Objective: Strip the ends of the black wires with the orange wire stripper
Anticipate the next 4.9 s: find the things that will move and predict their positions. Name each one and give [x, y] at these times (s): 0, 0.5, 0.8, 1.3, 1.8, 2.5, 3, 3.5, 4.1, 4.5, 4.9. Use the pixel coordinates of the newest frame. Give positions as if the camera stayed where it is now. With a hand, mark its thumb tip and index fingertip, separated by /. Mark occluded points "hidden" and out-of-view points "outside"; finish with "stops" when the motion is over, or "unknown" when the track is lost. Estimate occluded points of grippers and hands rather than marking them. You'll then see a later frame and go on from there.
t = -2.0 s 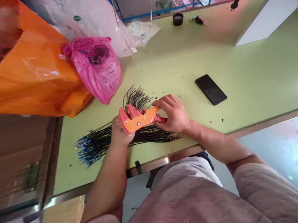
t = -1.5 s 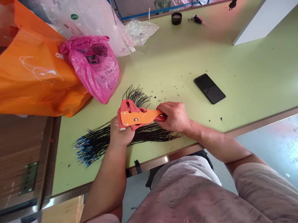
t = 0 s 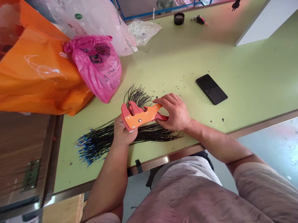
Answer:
orange wire stripper: [141, 116] [141, 114] [141, 117] [141, 117] [145, 107] [171, 82] [172, 81] [176, 77] [213, 56] [201, 61] [184, 94]
left hand: [142, 112]/[138, 114] [146, 118]/[137, 114] [142, 114]/[139, 113] [146, 112]/[139, 112] [145, 115]/[142, 113] [141, 108]/[134, 94] [140, 111]/[133, 98] [161, 124]/[160, 123] [158, 123]/[160, 122] [148, 115]/[149, 113] [155, 122]/[155, 122]
right hand: [155, 116]/[152, 103] [155, 114]/[156, 110] [153, 116]/[152, 105] [152, 117]/[151, 105] [149, 118]/[156, 110] [163, 96]/[163, 93] [162, 96]/[163, 92] [165, 91]/[166, 89] [196, 63]/[191, 68] [189, 69]/[187, 76] [183, 104]/[185, 104]

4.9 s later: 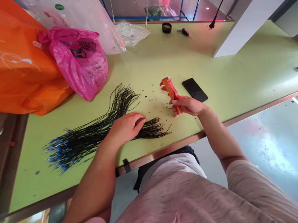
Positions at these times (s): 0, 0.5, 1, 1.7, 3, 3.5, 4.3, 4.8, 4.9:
orange wire stripper: [171, 93] [163, 88] [165, 84] [163, 81] [157, 83] [150, 88] [135, 104] [132, 109] [132, 110]
bunch of black wires: hidden hidden hidden hidden [113, 131] [111, 127] [97, 121] stops
left hand: [143, 120]/[144, 121] [147, 128]/[147, 130] [147, 129]/[146, 131] [150, 129]/[149, 130] [146, 114]/[147, 117] [143, 111]/[143, 111] [133, 110]/[124, 115] [135, 109]/[125, 113] [137, 110]/[125, 113]
right hand: [170, 101]/[172, 103] [165, 97]/[166, 98] [164, 98]/[162, 100] [155, 94]/[157, 95] [153, 99]/[154, 95] [150, 105]/[151, 99] [144, 112]/[143, 98] [143, 114]/[141, 98] [142, 114]/[141, 98]

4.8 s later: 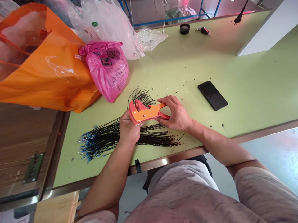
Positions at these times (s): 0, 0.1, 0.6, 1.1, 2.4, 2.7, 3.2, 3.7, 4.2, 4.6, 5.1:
orange wire stripper: [147, 113] [146, 114] [146, 114] [145, 118] [147, 120] [146, 119] [147, 118] [145, 117] [146, 120] [146, 119] [144, 118]
left hand: [149, 113]/[139, 116] [151, 115]/[140, 116] [151, 118]/[141, 116] [148, 116]/[143, 114] [138, 109]/[142, 113] [137, 109]/[141, 115] [141, 115]/[139, 118] [144, 119]/[140, 119] [135, 108]/[141, 113] [144, 121]/[141, 120] [147, 123]/[140, 119]
right hand: [156, 118]/[155, 102] [155, 119]/[155, 103] [155, 119]/[155, 103] [158, 117]/[156, 104] [159, 117]/[157, 105] [158, 116]/[156, 102] [159, 116]/[157, 103] [156, 116]/[162, 113] [156, 118]/[156, 104] [158, 117]/[157, 104] [157, 117]/[162, 114]

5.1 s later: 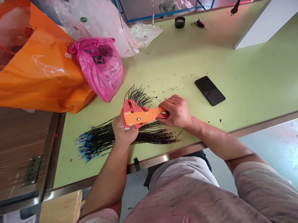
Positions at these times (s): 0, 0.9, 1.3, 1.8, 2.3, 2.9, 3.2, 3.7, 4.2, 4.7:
left hand: [143, 121]/[137, 117] [142, 115]/[136, 115] [142, 116]/[137, 116] [147, 118]/[137, 114] [141, 114]/[137, 114] [144, 116]/[138, 115] [142, 116]/[139, 115] [143, 115]/[139, 113] [143, 117]/[139, 115] [146, 118]/[138, 115]
right hand: [154, 114]/[159, 111] [154, 115]/[152, 101] [154, 116]/[152, 102] [155, 113]/[159, 110] [156, 114]/[152, 101] [154, 115]/[152, 100] [154, 116]/[151, 101] [155, 114]/[152, 100] [155, 112]/[153, 101] [153, 114]/[158, 110]

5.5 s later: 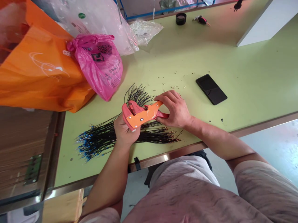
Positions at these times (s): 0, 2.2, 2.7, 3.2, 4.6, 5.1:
right hand: [154, 114]/[153, 101] [153, 113]/[154, 100] [154, 113]/[154, 100] [154, 114]/[154, 102] [153, 115]/[153, 102] [152, 115]/[157, 109]

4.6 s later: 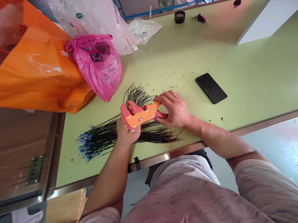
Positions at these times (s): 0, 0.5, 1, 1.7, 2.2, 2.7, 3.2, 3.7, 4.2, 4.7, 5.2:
orange wire stripper: [142, 115] [142, 114] [142, 115] [141, 116] [154, 90] [163, 77] [164, 76] [164, 75] [157, 81] [162, 85] [164, 82]
bunch of black wires: hidden hidden hidden hidden hidden hidden hidden [127, 131] [125, 124] [122, 128] [124, 121]
left hand: [143, 114]/[141, 112] [144, 115]/[142, 115] [141, 113]/[142, 110] [141, 112]/[140, 110] [143, 111]/[145, 109] [148, 112]/[145, 101] [144, 111]/[138, 102] [160, 120]/[160, 120] [157, 117]/[158, 119] [157, 114]/[158, 114] [155, 107]/[157, 106]
right hand: [153, 115]/[152, 101] [151, 114]/[157, 108] [152, 115]/[152, 101] [153, 113]/[153, 103] [152, 104]/[159, 95] [158, 93]/[164, 88] [159, 92]/[165, 86] [160, 91]/[166, 85] [157, 94]/[162, 85] [159, 96]/[164, 87] [157, 96]/[163, 93]

